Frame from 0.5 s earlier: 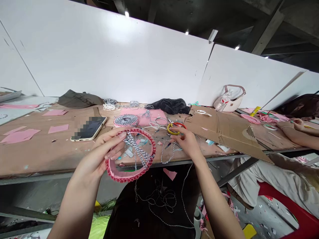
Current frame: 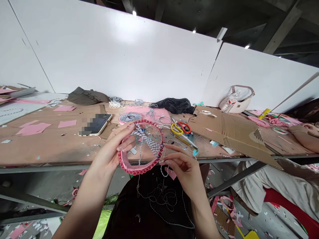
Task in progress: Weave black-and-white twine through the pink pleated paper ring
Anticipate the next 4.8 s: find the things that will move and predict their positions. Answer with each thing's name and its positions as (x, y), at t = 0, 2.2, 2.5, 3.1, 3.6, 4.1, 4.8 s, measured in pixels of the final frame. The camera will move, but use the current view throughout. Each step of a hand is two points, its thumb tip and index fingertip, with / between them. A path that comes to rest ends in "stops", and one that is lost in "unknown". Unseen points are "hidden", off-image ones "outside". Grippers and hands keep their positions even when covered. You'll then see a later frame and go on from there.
pink pleated paper ring: (142, 147) (148, 153) (149, 154) (150, 152) (146, 148) (150, 150) (152, 151)
black-and-white twine strand: (163, 171) (161, 179) (162, 180) (166, 186) stops
left hand: (138, 128)/(129, 134) (145, 148)/(142, 141) (143, 142)/(138, 146) (141, 134)/(136, 145) (133, 135)/(132, 139) (138, 137)/(138, 142) (139, 138)/(138, 145)
right hand: (166, 161)/(163, 161) (161, 153)/(166, 152) (160, 154)/(165, 153) (165, 157)/(171, 156) (167, 151)/(169, 151) (167, 152)/(170, 153) (167, 153)/(170, 151)

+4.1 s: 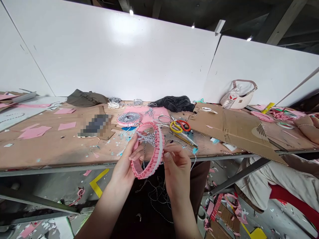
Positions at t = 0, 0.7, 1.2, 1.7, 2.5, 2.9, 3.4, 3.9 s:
pink pleated paper ring: (148, 150) (149, 150) (150, 150) (151, 150) (154, 141) (156, 140) (157, 145) (164, 154)
black-and-white twine strand: (159, 187) (160, 187) (162, 187) (163, 186) (164, 183) (164, 184) (163, 190) (172, 197)
right hand: (162, 151)/(165, 153) (162, 153)/(165, 150) (167, 151)/(166, 150) (166, 152)/(165, 153) (165, 148)/(161, 147) (166, 145)/(162, 146) (162, 142)/(162, 133) (175, 155)/(174, 158)

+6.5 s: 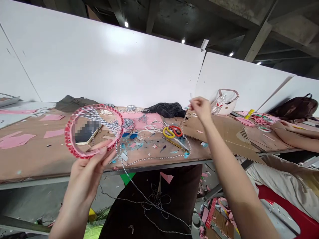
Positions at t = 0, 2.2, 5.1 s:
pink pleated paper ring: (94, 131) (129, 134) hidden
black-and-white twine strand: (150, 158) (159, 197) (171, 197)
left hand: (106, 147)/(109, 146) (132, 155)/(135, 151) unknown
right hand: (189, 98)/(190, 98) (193, 161)/(190, 151) (182, 211)/(181, 212)

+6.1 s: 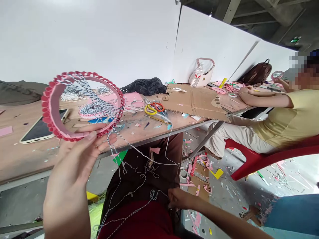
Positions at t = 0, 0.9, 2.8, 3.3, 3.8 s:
pink pleated paper ring: (83, 106) (110, 119) (115, 128) (108, 127) (113, 128)
black-and-white twine strand: (152, 194) (128, 181) (130, 168) (139, 170) (146, 171)
left hand: (99, 129)/(98, 126) (116, 137)/(120, 132) (110, 140)/(117, 145) (107, 140)/(112, 142) (113, 141)/(119, 144)
right hand: (171, 206)/(172, 202) (142, 138)/(138, 146) (135, 148)/(140, 133) unknown

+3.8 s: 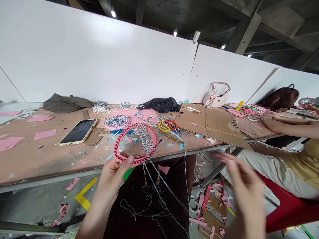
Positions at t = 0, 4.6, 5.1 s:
pink pleated paper ring: (136, 143) (114, 137) (111, 140)
black-and-white twine strand: (159, 193) hidden (136, 180)
left hand: (134, 155)/(137, 159) (116, 155)/(120, 153) (114, 157)/(119, 155)

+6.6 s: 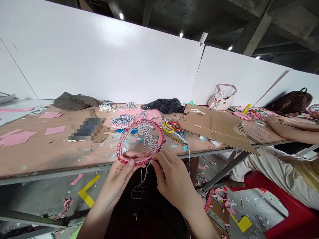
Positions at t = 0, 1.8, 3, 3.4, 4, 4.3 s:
pink pleated paper ring: (140, 142) (132, 141) (126, 136) (129, 136) (140, 142) (136, 141)
black-and-white twine strand: (142, 183) hidden hidden hidden (167, 163) (164, 173)
left hand: (135, 157)/(139, 159) (129, 152)/(133, 153) (128, 152)/(131, 151) (127, 152)/(130, 152) (137, 159)/(141, 158) (131, 158)/(135, 159)

